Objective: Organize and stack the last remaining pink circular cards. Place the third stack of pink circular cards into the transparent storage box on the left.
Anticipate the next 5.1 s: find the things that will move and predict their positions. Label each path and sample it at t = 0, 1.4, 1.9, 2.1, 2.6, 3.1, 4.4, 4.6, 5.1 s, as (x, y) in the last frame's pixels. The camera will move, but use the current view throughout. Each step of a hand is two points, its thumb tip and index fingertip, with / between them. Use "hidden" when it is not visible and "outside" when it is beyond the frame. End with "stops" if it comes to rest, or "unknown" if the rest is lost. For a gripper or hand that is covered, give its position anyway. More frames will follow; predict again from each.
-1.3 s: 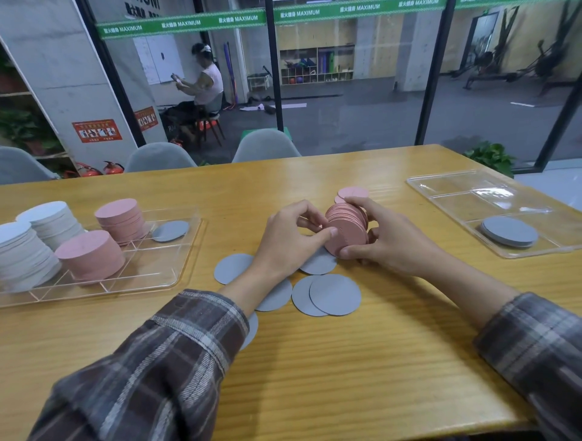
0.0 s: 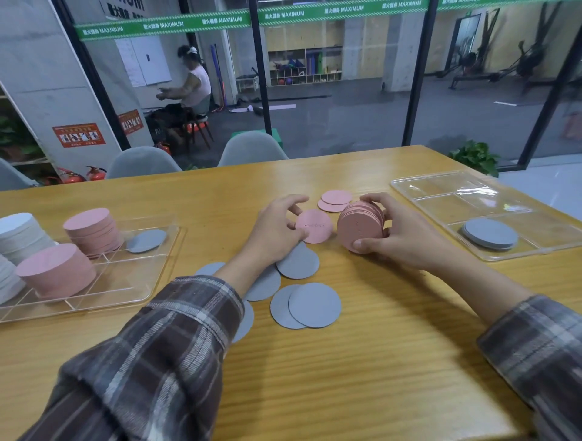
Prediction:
thick stack of pink circular cards: (360, 226) (339, 237) (337, 236) (336, 238) (335, 238) (245, 227) (75, 207) (72, 206) (78, 207)
single pink circular card: (314, 225) (340, 244) hidden hidden hidden hidden hidden hidden hidden
left hand: (306, 232)/(306, 199) (330, 246)/(325, 204) (330, 254)/(317, 203) (329, 245)/(314, 205) (326, 244)/(326, 220) (234, 228)/(232, 211) (49, 181)/(59, 214) (58, 181)/(68, 191) (90, 234)/(53, 179)
right hand: (353, 247)/(359, 200) (341, 260)/(336, 206) (336, 259)/(345, 203) (342, 252)/(342, 203) (343, 243)/(340, 209) (252, 224)/(249, 212) (79, 188)/(109, 214) (92, 183)/(105, 213) (103, 229)/(103, 220)

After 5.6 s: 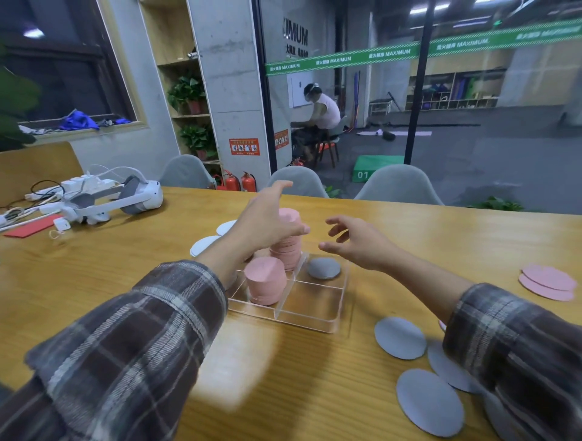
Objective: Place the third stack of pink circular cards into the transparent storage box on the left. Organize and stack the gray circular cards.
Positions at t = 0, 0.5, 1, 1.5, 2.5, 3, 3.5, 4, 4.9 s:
pair of pink circular cards: (547, 282) (547, 282) (537, 280) (538, 291) (494, 300) (448, 282) (315, 265) (264, 263) (267, 267)
left hand: (310, 228)/(292, 182) (462, 262)/(452, 239) (550, 290)/(533, 262) (547, 299)/(536, 278) (480, 291)/(485, 285) (432, 270)/(436, 268) (295, 254)/(299, 251) (263, 264)/(258, 252) (316, 270)/(307, 249)
right hand: (318, 244)/(326, 219) (478, 272)/(476, 252) (556, 290)/(566, 259) (557, 304)/(558, 267) (523, 301)/(513, 294) (476, 282)/(475, 283) (333, 261)/(335, 262) (281, 259)/(282, 262) (328, 262)/(322, 261)

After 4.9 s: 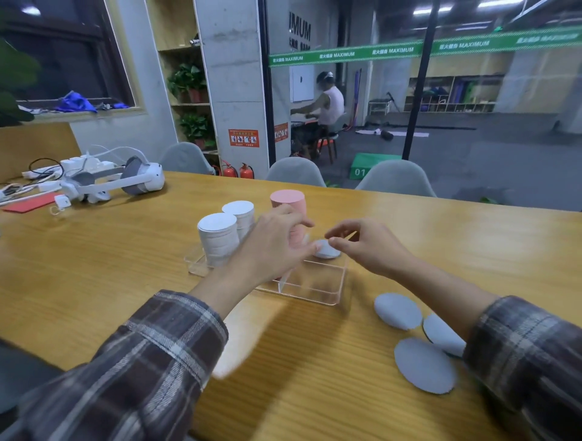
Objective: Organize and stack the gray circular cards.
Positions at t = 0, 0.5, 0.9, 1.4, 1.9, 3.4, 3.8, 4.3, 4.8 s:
gray circular card: (504, 332) (504, 332) (504, 332) (496, 323) (499, 306) (524, 297) (513, 300) (507, 294) (514, 292)
gray circular card: (476, 309) (476, 309) (476, 309) (476, 309) (476, 309) (470, 299) (475, 291) (480, 292) hidden
left hand: (321, 245)/(312, 226) (449, 282)/(436, 277) (510, 340)/(487, 309) (487, 328)/(488, 298) (494, 316)/(487, 310) (448, 300)/(473, 288) (466, 282)/(466, 285) (469, 286)/(455, 291) (487, 324)/(459, 293)
right hand: (331, 240)/(326, 239) (470, 280)/(463, 277) (517, 308)/(501, 299) (509, 311)/(495, 302) (524, 300)/(504, 297) (538, 300)/(528, 291) (526, 292)/(511, 296) (521, 290)/(507, 292) (518, 290)/(518, 297)

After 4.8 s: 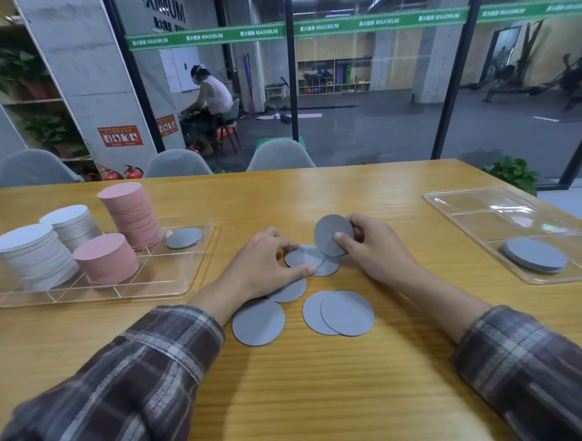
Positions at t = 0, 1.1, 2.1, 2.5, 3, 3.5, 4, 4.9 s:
gray circular card: (334, 235) (327, 243) (342, 238) (341, 238) (336, 239) (317, 246) (306, 248) (308, 249)
gray circular card: (305, 258) (320, 251) hidden hidden hidden hidden hidden hidden
gray circular card: (323, 264) (323, 264) (317, 248) (318, 256) (316, 237) (314, 246) hidden hidden
gray circular card: (286, 286) (286, 286) (286, 286) (286, 286) (286, 286) (286, 286) (271, 278) (279, 256)
left hand: (317, 268)/(302, 247) (306, 233)/(305, 235) (305, 251)/(305, 248) (310, 252)/(311, 248) (306, 244)/(299, 241) (295, 269)/(289, 260) (284, 284)/(278, 256) (278, 247)/(280, 244)
right hand: (337, 233)/(339, 238) (326, 240)/(324, 240) (347, 230)/(343, 234) (348, 229)/(343, 233) (342, 226)/(332, 239) (318, 239)/(319, 244) (308, 239)/(307, 241) (313, 236)/(319, 251)

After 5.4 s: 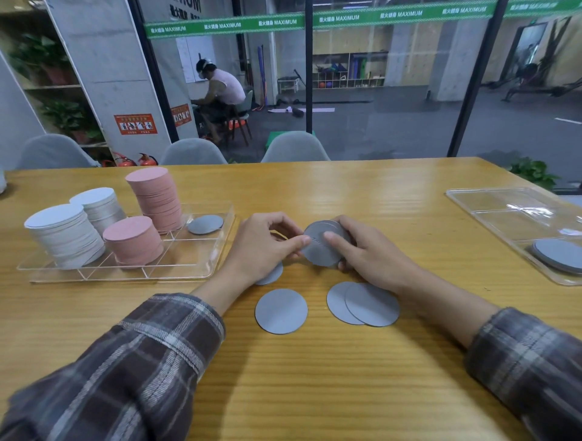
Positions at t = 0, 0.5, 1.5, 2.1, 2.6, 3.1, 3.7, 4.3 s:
gray circular card: (327, 242) (327, 244) (333, 241) (327, 241) (329, 239) (337, 230) (335, 233) (327, 241)
gray circular card: (268, 273) (263, 271) (303, 245) (320, 242) (328, 239) (336, 230) hidden hidden
gray circular card: (281, 311) (281, 311) (281, 311) (281, 311) (289, 297) (309, 267) (310, 247) (324, 244)
left hand: (308, 239)/(301, 239) (290, 275)/(284, 256) (302, 233)/(301, 221) (319, 238)/(302, 240) (297, 290)/(296, 274) (311, 279)/(306, 265) (293, 233)/(299, 233) (313, 230)/(316, 223)
right hand: (327, 233)/(326, 242) (330, 236)/(330, 241) (336, 231)/(331, 238) (326, 237)/(324, 239) (336, 234)/(331, 233) (346, 227)/(339, 219) (344, 229)/(331, 223) (331, 237)/(318, 225)

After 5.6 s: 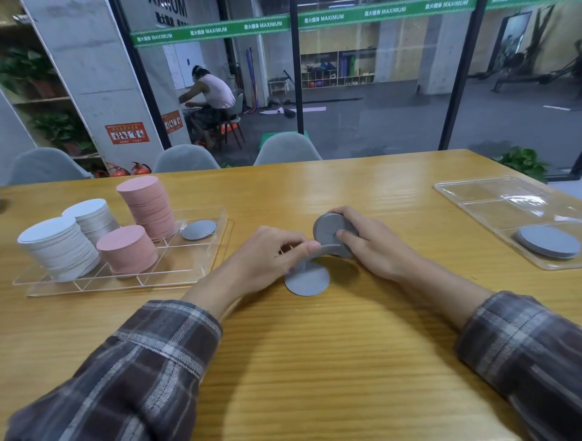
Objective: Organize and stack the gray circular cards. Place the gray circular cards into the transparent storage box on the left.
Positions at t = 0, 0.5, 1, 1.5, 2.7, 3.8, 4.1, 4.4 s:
gray circular card: (335, 233) (333, 236) (328, 237) (331, 235) (324, 239) (305, 234) (246, 213) (204, 208)
gray circular card: (326, 251) (307, 241) (317, 241) (329, 235) hidden hidden hidden hidden
gray circular card: (307, 278) (307, 278) (307, 278) (309, 278) (320, 242) hidden hidden hidden
left hand: (318, 244)/(314, 262) (295, 229)/(309, 220) (307, 232)/(313, 218) (319, 298)/(315, 268) (307, 237)/(308, 224) (289, 231)/(292, 227) (227, 211)/(231, 207) (182, 205)/(189, 198)
right hand: (341, 229)/(328, 217) (341, 228)/(325, 221) (336, 236)/(316, 221) (334, 233)/(326, 218) (325, 244)/(313, 223) (318, 230)/(319, 224) (256, 206)/(260, 202) (212, 202)/(222, 198)

